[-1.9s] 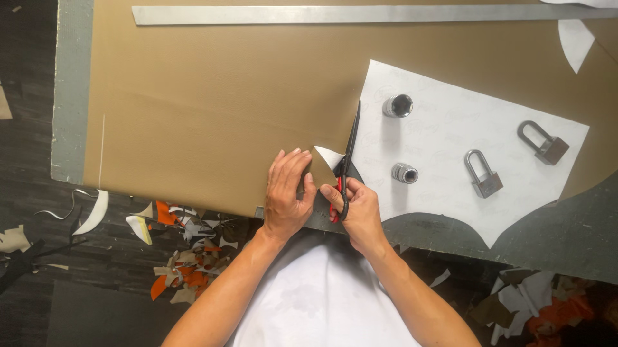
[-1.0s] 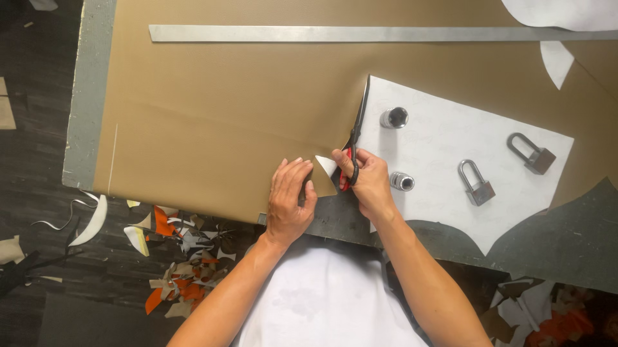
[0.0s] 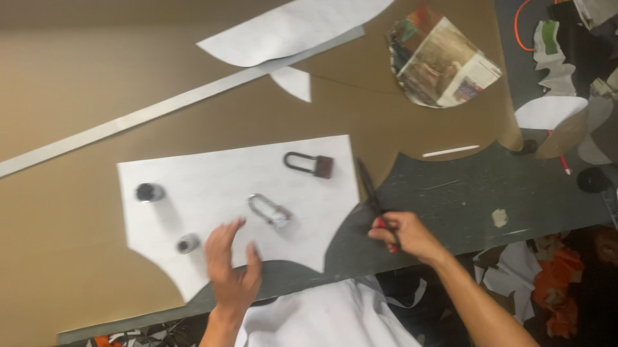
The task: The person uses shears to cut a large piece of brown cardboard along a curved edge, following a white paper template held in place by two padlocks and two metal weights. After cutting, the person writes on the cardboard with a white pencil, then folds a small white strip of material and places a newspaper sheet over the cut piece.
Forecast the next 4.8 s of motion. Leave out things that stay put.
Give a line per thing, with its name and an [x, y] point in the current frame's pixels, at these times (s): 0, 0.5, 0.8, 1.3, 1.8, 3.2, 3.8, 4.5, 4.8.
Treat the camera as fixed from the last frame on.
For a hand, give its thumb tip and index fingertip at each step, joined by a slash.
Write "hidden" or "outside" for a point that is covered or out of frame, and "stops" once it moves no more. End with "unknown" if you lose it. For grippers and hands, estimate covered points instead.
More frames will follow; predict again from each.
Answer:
black shears with red handle: [374, 203] [388, 206] [388, 192] [395, 152] [393, 159] [359, 160] [329, 157] [296, 155] [282, 154]
left hand: [251, 245]/[237, 223] [339, 180]/[322, 164] [342, 179]/[324, 169] [350, 184]/[330, 177] [350, 190]/[333, 171] [352, 192]/[321, 170] [352, 191]/[320, 170] [339, 185]/[312, 170] [321, 186]/[299, 174]
right hand: [370, 234]/[374, 233] [394, 233]/[393, 234] [401, 214]/[401, 216] [422, 167]/[415, 164] [418, 176]/[408, 171] [380, 180]/[376, 169] [350, 176]/[347, 168] [318, 175]/[317, 163] [305, 175]/[303, 164]

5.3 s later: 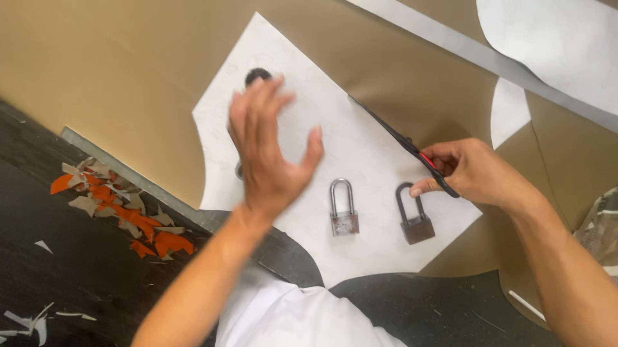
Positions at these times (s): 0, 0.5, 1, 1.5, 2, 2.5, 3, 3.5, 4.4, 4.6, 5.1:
black shears with red handle: [408, 145] [404, 143] [381, 124] [354, 101] [347, 95] [342, 90] [423, 142] outside outside outside outside
large metal socket weight: [258, 79] [277, 107] [281, 109] [276, 105] [277, 107] [282, 109] [259, 108] [266, 99] [506, 341] outside outside
small metal socket weight: [240, 171] [240, 171] [240, 171] [240, 171] [240, 171] [240, 171] [240, 171] [272, 137] hidden hidden [486, 346]
left hand: [313, 133]/[287, 98] [300, 103]/[284, 72] [298, 99]/[282, 89] [292, 96]/[274, 87] [290, 97]/[271, 86] [293, 96]/[274, 86] [280, 124]/[270, 88] [299, 128]/[272, 96] outside outside [464, 256]/[452, 241]
right hand: [409, 192]/[420, 174] [400, 187]/[415, 168] [378, 175]/[396, 153] [354, 157]/[373, 137] [341, 149]/[360, 129] [337, 141]/[351, 120] [413, 199]/[430, 173] outside outside outside outside

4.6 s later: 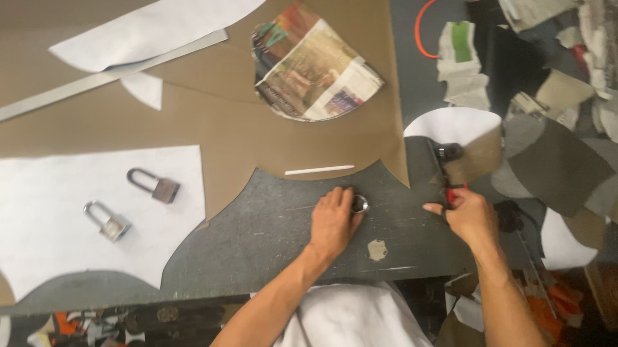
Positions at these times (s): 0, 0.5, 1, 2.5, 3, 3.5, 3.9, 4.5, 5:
black shears with red handle: [445, 183] [435, 187] [430, 193] stops
large metal socket weight: [358, 203] [362, 198] [357, 205] [384, 195] stops
small metal socket weight: hidden [336, 221] [340, 220] [376, 198] stops
silver padlock: [107, 223] [107, 223] [136, 172] [302, 228] stops
dark rusty padlock: [155, 186] [155, 186] [163, 166] [325, 231] stops
white pencil: [320, 170] [320, 170] [320, 170] [336, 164] [251, 212] [119, 237] [119, 249] [137, 233] [217, 207]
white template with brown reverse: [89, 217] [89, 217] [89, 217] [47, 205] [25, 185] [18, 189] outside [16, 191] outside
left hand: [362, 209]/[353, 189] [178, 171]/[125, 168] [169, 160]/[143, 153] [170, 193]/[165, 191] outside outside outside outside outside
right hand: [426, 207]/[448, 199] [428, 215]/[453, 193] [323, 226]/[327, 208] [316, 190]/[317, 178] [210, 211]/[206, 209] [74, 238]/[66, 228] [76, 245]/[68, 239] [92, 231]/[91, 226] [174, 201]/[179, 193]

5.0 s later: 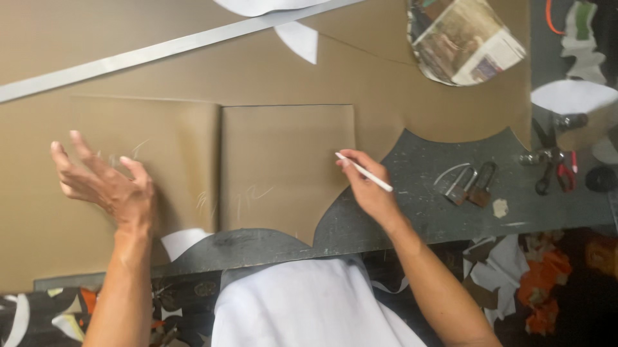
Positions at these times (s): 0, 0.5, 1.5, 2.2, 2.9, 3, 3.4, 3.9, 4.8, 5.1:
white pencil: [364, 172] [385, 181] [380, 169] [339, 178] [371, 186] [330, 181] [274, 166] [275, 159] [344, 171] [324, 182]
white template with brown reverse: [154, 164] [184, 163] [184, 163] [184, 163] [95, 169] [102, 178] [102, 178] [102, 178] [34, 185] [70, 139]
brown cut panel with curved edges: [282, 169] [283, 176] [288, 164] [287, 176] [328, 158] [331, 160] [335, 160] [335, 160] [305, 163] [289, 166]
left hand: [123, 164]/[71, 138] [337, 198]/[330, 148] [335, 205]/[336, 151] [288, 164]/[279, 133] [134, 165]/[105, 145] [199, 169]/[175, 138] [255, 181]/[238, 134] [250, 183]/[232, 136] [57, 202]/[22, 191] [86, 178]/[71, 164]
right hand: [343, 163]/[338, 156] [365, 177]/[359, 167] [361, 172]/[352, 166] [322, 175]/[316, 157] [352, 173]/[346, 161] [312, 172]/[303, 158] [255, 160]/[249, 152] [259, 155]/[258, 154] [327, 170]/[334, 146] [308, 176]/[311, 153]

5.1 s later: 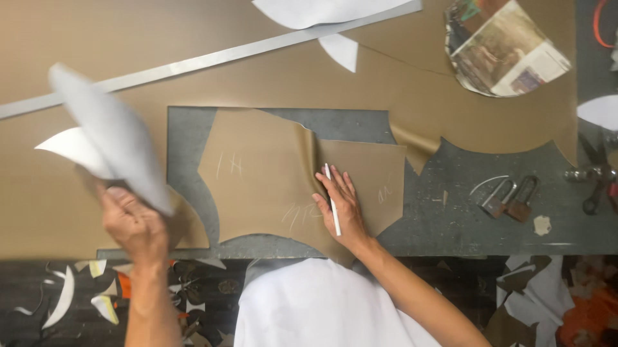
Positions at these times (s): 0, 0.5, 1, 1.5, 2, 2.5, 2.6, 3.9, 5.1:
white pencil: [332, 200] [433, 205] [369, 214] [351, 212] outside outside outside [493, 229] [493, 234]
white template with brown reverse: [111, 154] [263, 190] [239, 204] [373, 157] [556, 265] hidden hidden hidden hidden
brown cut panel with curved edges: [299, 183] [373, 228] [324, 204] [336, 160] [541, 272] hidden hidden hidden hidden
left hand: [120, 189]/[109, 177] [344, 215]/[317, 173] [201, 213]/[177, 204] [300, 218]/[300, 194] [425, 254]/[438, 244] [474, 229]/[480, 217] [496, 233]/[502, 218] [509, 234]/[510, 215] [513, 235]/[513, 217]
right hand: [318, 194]/[321, 171] [418, 184]/[413, 175] [343, 207]/[360, 190] [339, 200]/[350, 182] [614, 334]/outside outside outside [500, 218]/[492, 212] [498, 218]/[494, 221]

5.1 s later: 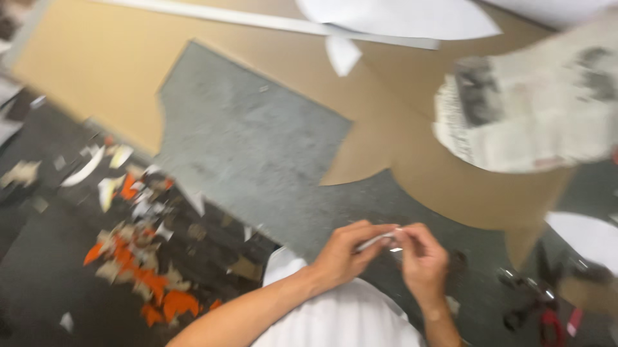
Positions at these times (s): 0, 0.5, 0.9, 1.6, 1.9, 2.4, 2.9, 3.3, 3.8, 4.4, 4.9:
white pencil: [377, 240] [378, 237] [380, 231] [375, 232] [382, 228] [383, 230] [385, 231] [390, 236] [389, 249] [420, 274] [461, 305]
left hand: [386, 243]/[395, 225] [385, 241]/[394, 225] [382, 237]/[392, 223] [382, 235]/[390, 222] [384, 233]/[392, 223] [382, 230]/[392, 222] [383, 237]/[395, 223] [387, 239]/[403, 230] [385, 252]/[402, 248] [421, 274]/[437, 272] [466, 289]/[477, 282]
right hand: [399, 233]/[395, 235] [397, 235]/[395, 233] [399, 234]/[395, 229] [391, 235]/[389, 234] [391, 236]/[390, 232] [402, 234]/[393, 228] [392, 235]/[383, 230] [398, 241]/[391, 233] [396, 258]/[394, 249] [430, 279]/[428, 272] [473, 288]/[471, 284]

